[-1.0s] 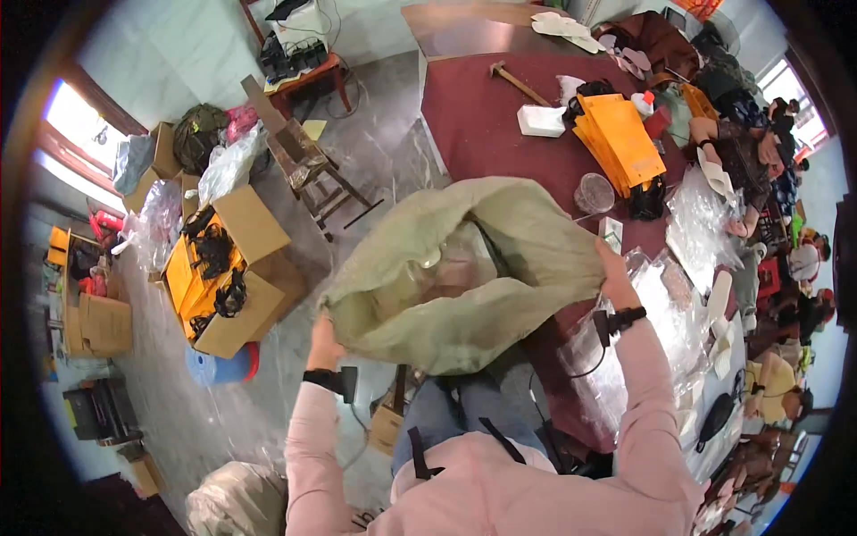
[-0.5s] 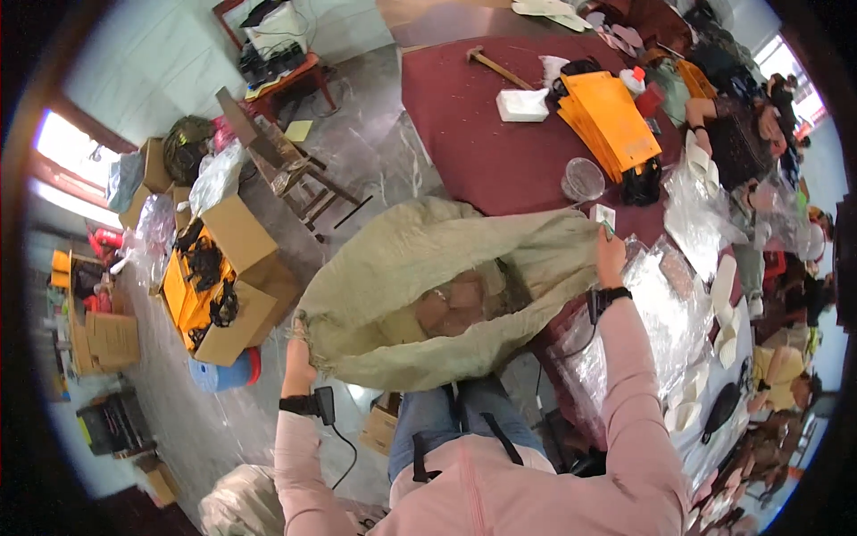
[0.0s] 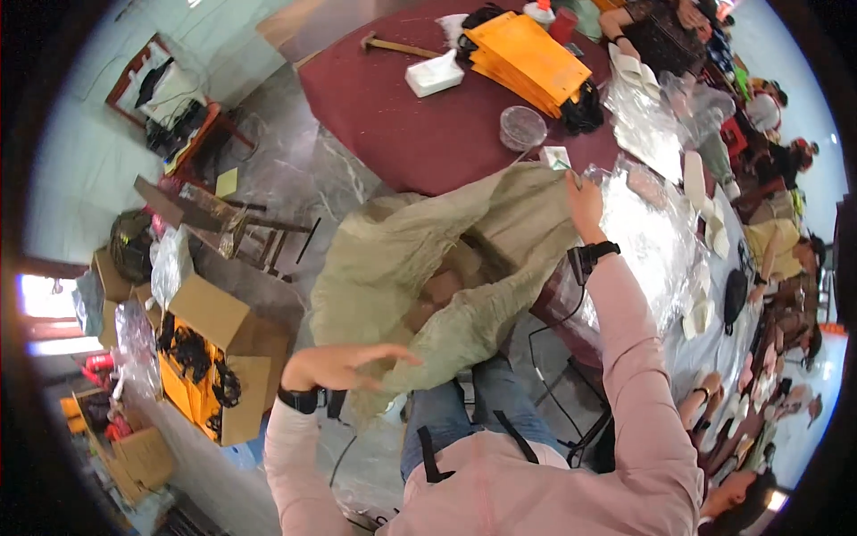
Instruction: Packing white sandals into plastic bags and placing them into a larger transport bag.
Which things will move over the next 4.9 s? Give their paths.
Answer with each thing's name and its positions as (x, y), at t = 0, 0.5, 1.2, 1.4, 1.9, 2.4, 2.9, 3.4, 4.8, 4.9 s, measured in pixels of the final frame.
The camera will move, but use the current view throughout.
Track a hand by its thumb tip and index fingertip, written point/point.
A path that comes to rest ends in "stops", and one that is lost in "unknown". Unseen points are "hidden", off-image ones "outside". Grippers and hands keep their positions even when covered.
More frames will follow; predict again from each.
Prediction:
large green woven sack: (435, 285) (448, 260) (458, 237) (466, 236) (457, 240) (448, 241) (439, 245) (447, 246) (440, 267) (440, 263)
small white and green box: (554, 158) (554, 158) (554, 158) (554, 158) (573, 158) (564, 201) stops
clear round plastic tub: (522, 129) (522, 129) (522, 129) (522, 129) (522, 129) (522, 129) (491, 134) (499, 136) stops
left hand: (380, 393)/(418, 365) (336, 304)/(353, 296) (485, 189)/(485, 176) (481, 176)/(476, 170) (522, 212)/(502, 177) (468, 180)/(463, 161) (444, 145)/(441, 133) (422, 301)/(405, 289) (334, 320)/(308, 293) (329, 316)/(303, 288)
right hand: (570, 173)/(577, 189) (568, 187)/(574, 204) (536, 283)/(526, 259) (560, 286)/(555, 277) (560, 167)/(580, 144) (506, 161)/(524, 119) (482, 160)/(485, 120) (437, 311)/(446, 278) (456, 388)/(474, 385) (456, 387)/(474, 385)

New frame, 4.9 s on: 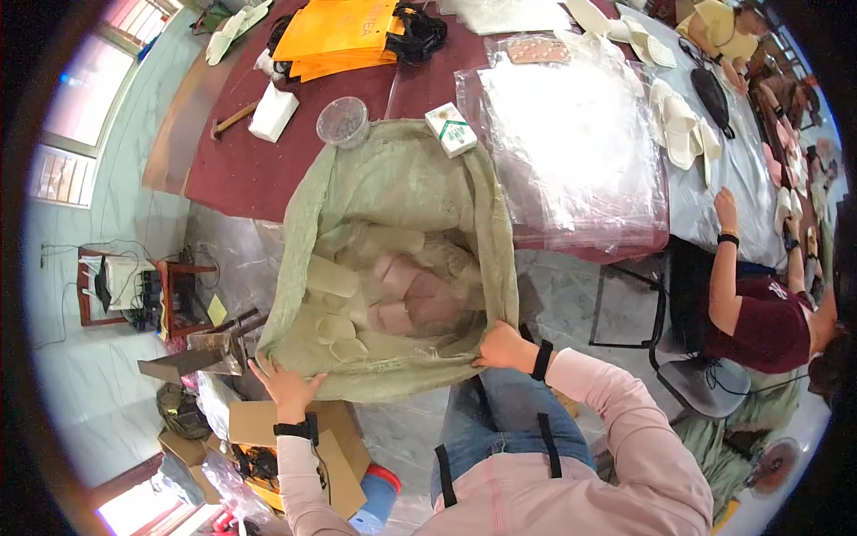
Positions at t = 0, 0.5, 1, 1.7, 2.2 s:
large green woven sack: (391, 264) (391, 265) (369, 235) stops
left hand: (323, 377)/(291, 366) (336, 385)/(314, 374) (537, 229)/(533, 188) (579, 201)/(581, 174) (525, 75)/(527, 56)
right hand: (478, 368)/(496, 354) (483, 365)/(483, 348) (591, 177)/(591, 151) (612, 216)/(607, 196) (613, 141)/(638, 118)

